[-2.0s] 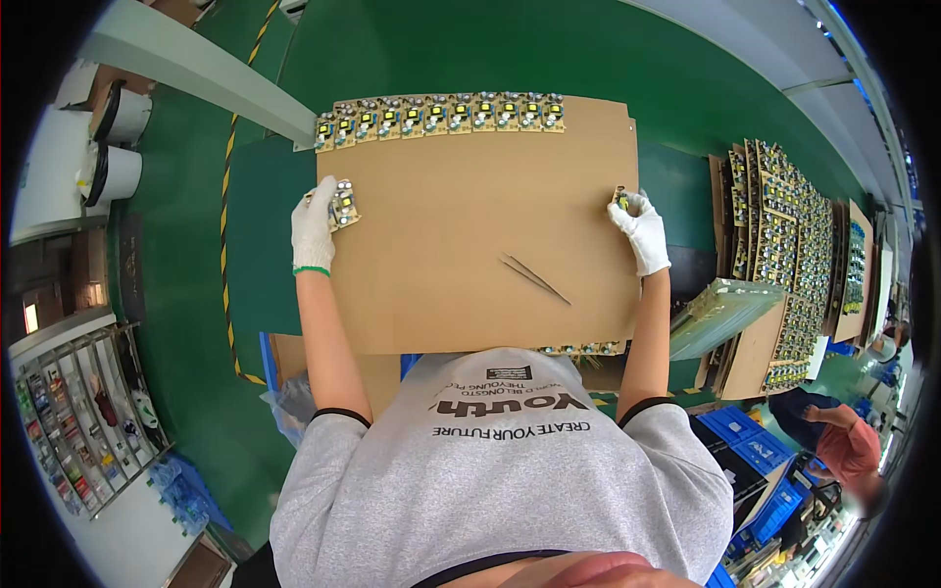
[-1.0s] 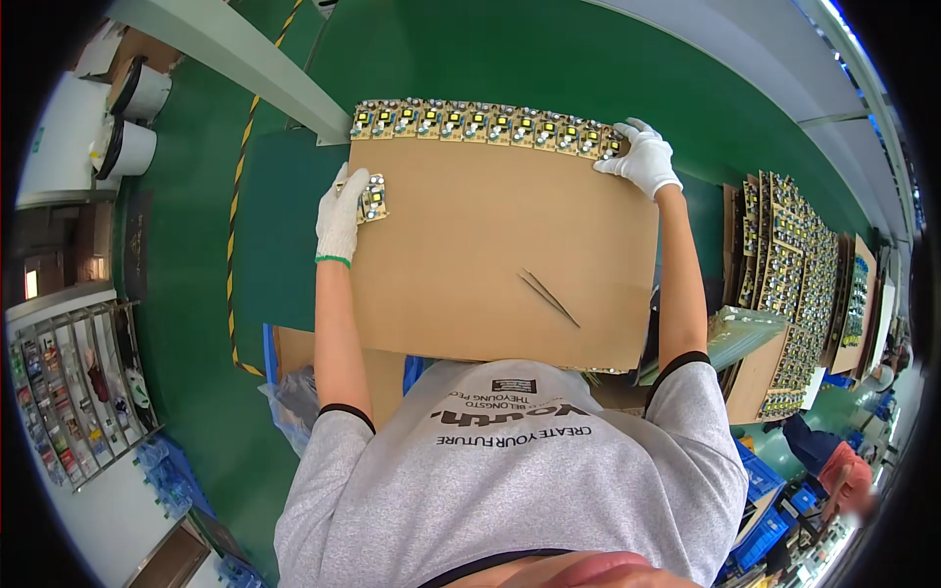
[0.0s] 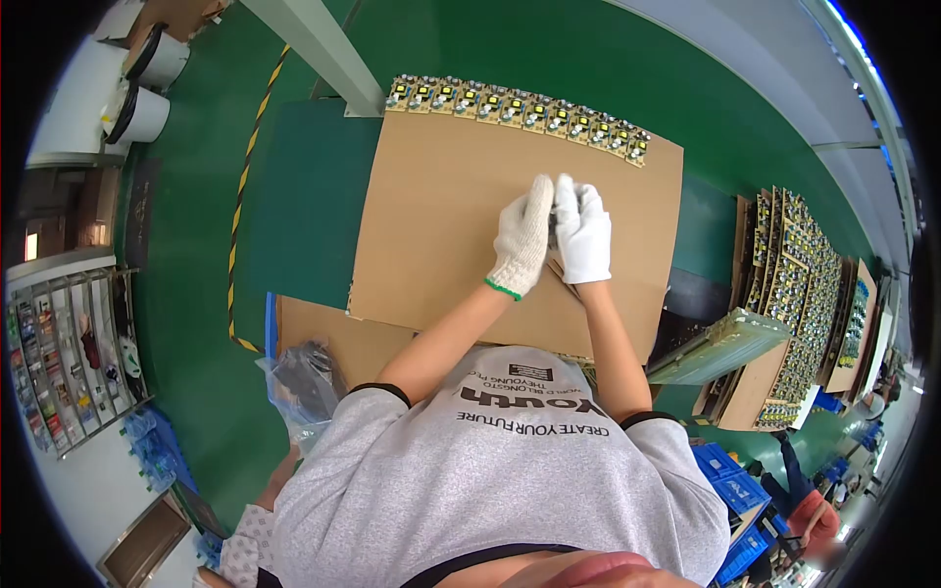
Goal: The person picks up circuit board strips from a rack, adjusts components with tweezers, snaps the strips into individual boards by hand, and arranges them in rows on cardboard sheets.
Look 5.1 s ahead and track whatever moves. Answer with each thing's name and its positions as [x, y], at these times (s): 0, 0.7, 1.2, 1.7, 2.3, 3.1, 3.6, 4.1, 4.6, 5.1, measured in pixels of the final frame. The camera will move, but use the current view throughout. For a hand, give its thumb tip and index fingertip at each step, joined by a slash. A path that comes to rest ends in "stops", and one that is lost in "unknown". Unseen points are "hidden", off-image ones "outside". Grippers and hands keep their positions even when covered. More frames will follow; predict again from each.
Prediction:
small circuit board: hidden hidden [641, 216] [634, 226] [656, 194] [658, 203] [654, 157] stops
small circuit board: [453, 199] [529, 235] [523, 231] [523, 231] [520, 234] [507, 232] [510, 232] [546, 228] [662, 204] [680, 189]
left hand: [544, 181]/[557, 206] [522, 189]/[554, 212] [519, 188]/[553, 208] [517, 188]/[554, 208] [514, 191]/[551, 207] [494, 189]/[536, 194] [496, 189]/[537, 193] [534, 182]/[570, 202] [546, 202]/[545, 186] [546, 216]/[545, 200]
right hand: [563, 186]/[559, 195] [644, 200]/[671, 193] [650, 203]/[666, 196] [641, 216]/[652, 204] [654, 206]/[662, 176] [647, 214]/[674, 191] [651, 175]/[672, 143] [622, 210]/[653, 159] [659, 210]/[671, 182] [668, 207]/[686, 174]

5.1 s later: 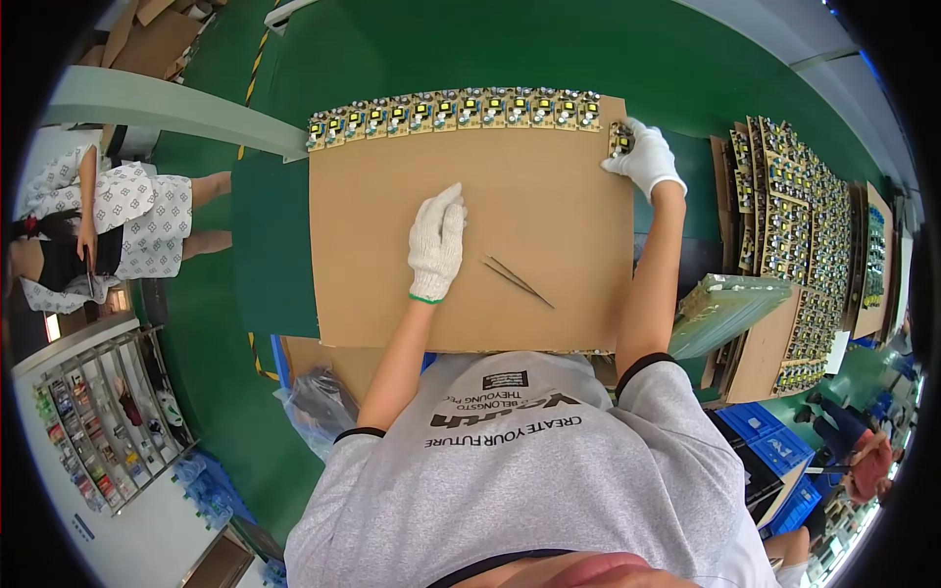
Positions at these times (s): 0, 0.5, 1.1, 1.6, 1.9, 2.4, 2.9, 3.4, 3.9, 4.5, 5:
small circuit board: [620, 140] [615, 115] [618, 120] [618, 120] [618, 120] [618, 120] [618, 120] [618, 120] hidden hidden hidden
strip of joined circuit boards: hidden hidden [797, 387] [797, 387] [785, 375] [775, 424] [738, 366] [732, 361] [700, 379] [670, 341] [630, 318]
blue plastic stool: hidden hidden hidden hidden hidden hidden hidden hidden [650, 485] [511, 429] [495, 421]
left hand: [453, 208]/[455, 191] [456, 207]/[459, 191] [468, 216]/[465, 193] [477, 218]/[470, 192] [478, 213]/[471, 190] [482, 214]/[475, 192] [482, 214]/[474, 192] [512, 227]/[507, 196] [665, 386]/[671, 352] [668, 372]/[663, 363] [631, 359]/[615, 366]
right hand: [608, 163]/[625, 121] [604, 136]/[619, 88] [579, 317]/[593, 286] [802, 387]/[787, 398] [793, 350]/[787, 359] [768, 400]/[765, 393] [713, 340]/[726, 351] [734, 331]/[732, 331] [703, 406]/[710, 389] [492, 444]/[477, 446] [488, 450]/[468, 452]

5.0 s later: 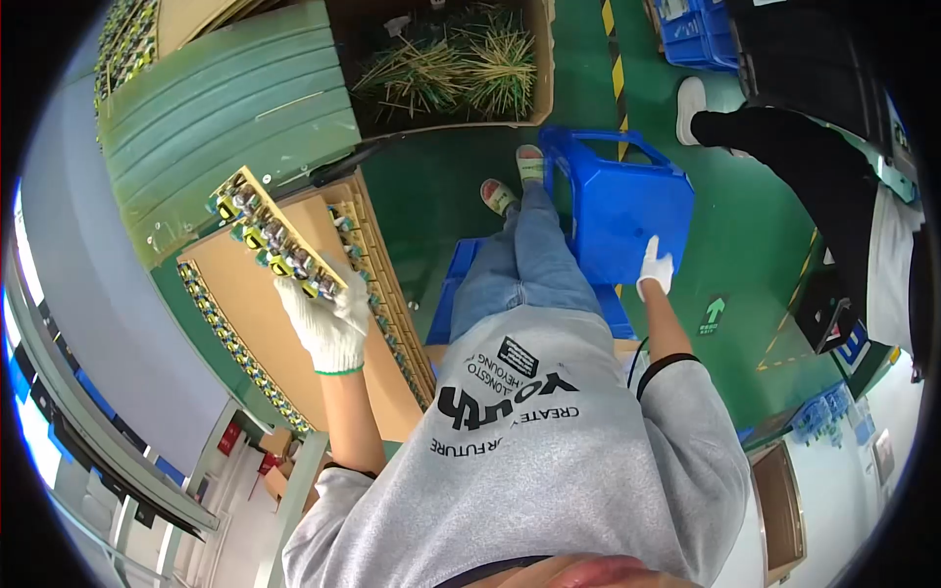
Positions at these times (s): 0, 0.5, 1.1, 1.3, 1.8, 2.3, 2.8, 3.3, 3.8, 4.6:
strip of joined circuit boards: [276, 235] [465, 221] [535, 218] [526, 235] [539, 234] [562, 273] [581, 345] [631, 400] [514, 372] [533, 338]
blue plastic stool: [625, 213] [635, 211] [615, 190] [630, 181] [703, 183] [722, 135] [717, 192] [689, 263] [559, 259] [503, 224]
left hand: [275, 274]/[313, 262] [454, 202]/[457, 209] [508, 236]/[514, 225] [493, 259]/[501, 248] [500, 277]/[516, 246] [551, 302]/[557, 257] [572, 368]/[584, 321] [612, 423]/[621, 382] [516, 407]/[508, 367] [527, 368]/[523, 330]
right hand: [658, 238]/[664, 258] [710, 203]/[703, 225] [681, 145]/[665, 161] [672, 144]/[659, 167] [801, 123]/[774, 154] [822, 157]/[784, 149] [774, 228]/[746, 224] [783, 223]/[760, 215] [629, 222]/[605, 216] [552, 196]/[539, 217]

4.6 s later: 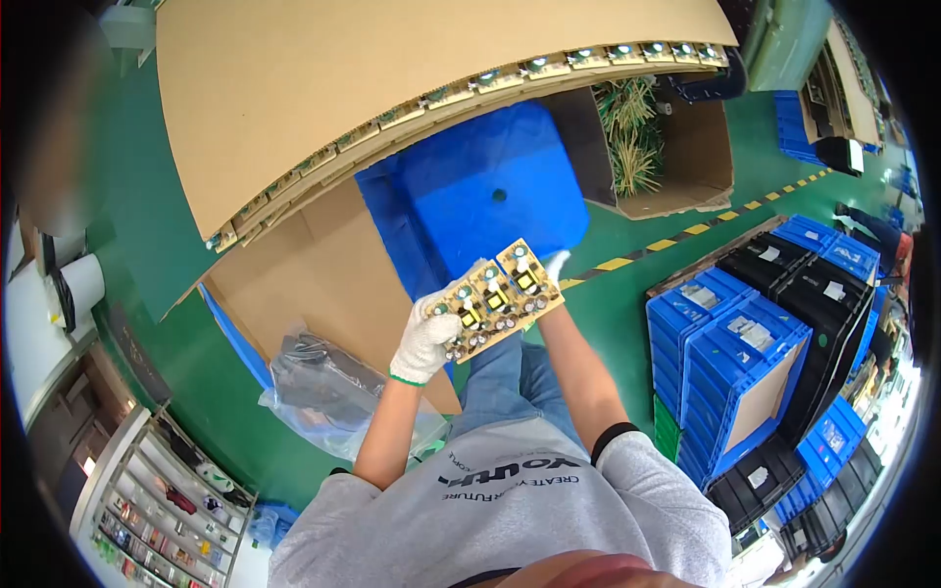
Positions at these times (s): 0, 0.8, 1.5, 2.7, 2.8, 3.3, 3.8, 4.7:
strip of joined circuit boards: [494, 301] [469, 278] [815, 323] [818, 331] [828, 325] [713, 57] outside outside
blue plastic stool: [478, 198] [468, 141] [459, 93] stops
left hand: [455, 318]/[475, 280] [451, 306]/[459, 272] [812, 331]/[801, 315] [862, 293]/[836, 285] [847, 271]/[825, 261] [348, 302]/[413, 232] [151, 161]/[219, 81] [494, 380]/[478, 340]
right hand: [562, 244]/[518, 237] [524, 165]/[518, 155] [852, 336]/[846, 286] [846, 312]/[841, 290] [857, 307]/[852, 277] outside unknown

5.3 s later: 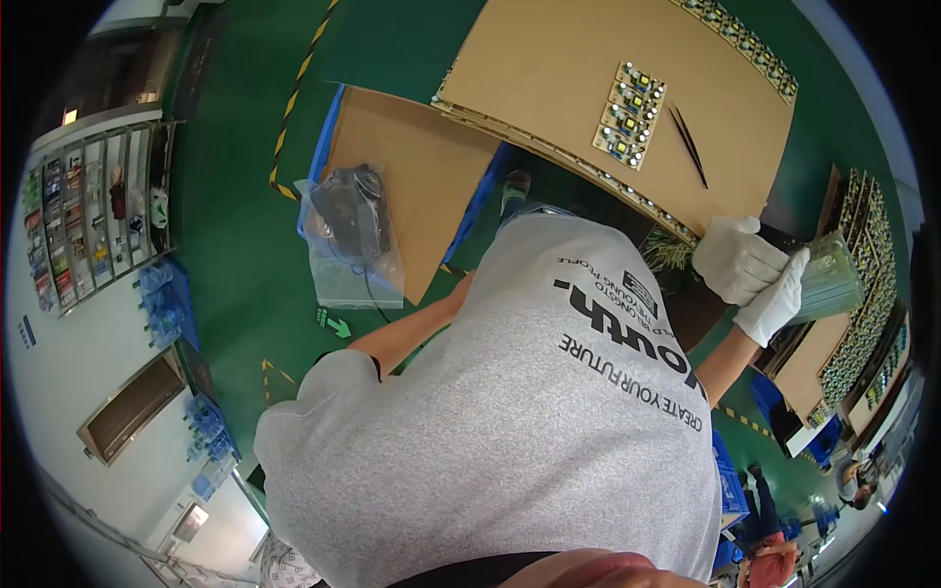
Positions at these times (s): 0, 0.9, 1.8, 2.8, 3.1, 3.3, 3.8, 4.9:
clear plastic bag with a black device: [353, 225] [353, 225] [252, 217] [382, 17] [386, 2] outside outside outside
white knit work glove: [735, 260] [709, 246] [711, 196] [701, 320] [692, 261] [685, 247] [689, 277] [716, 337]
left hand: [491, 279]/[501, 277] [308, 310]/[302, 324] [193, 225]/[206, 217] [331, 64]/[336, 65] [334, 39]/[335, 40] [328, 40]/[330, 45] outside unknown
right hand: [801, 252]/[788, 244] [786, 191]/[775, 173] [809, 184]/[809, 168] [765, 346]/[759, 334] [776, 275]/[765, 261] [773, 258]/[758, 241] [771, 283]/[753, 273] [737, 367]/[754, 362]

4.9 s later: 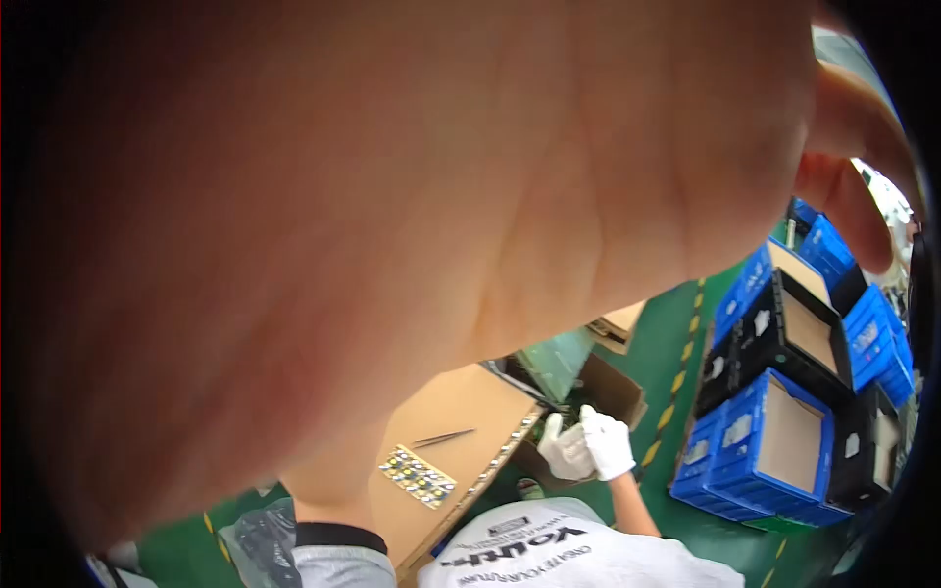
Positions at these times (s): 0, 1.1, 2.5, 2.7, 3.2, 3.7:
white knit work glove: [563, 448] [622, 424] [636, 385] [637, 382] [626, 402] [632, 401]
left hand: [603, 369]/[689, 228] outside [803, 202]/[798, 162] [796, 181]/[790, 142] unknown
right hand: [585, 425]/[581, 411] [632, 394]/[626, 398] [643, 369]/[637, 359] [641, 374]/[638, 367] [625, 398]/[630, 397] [634, 394]/[634, 388]

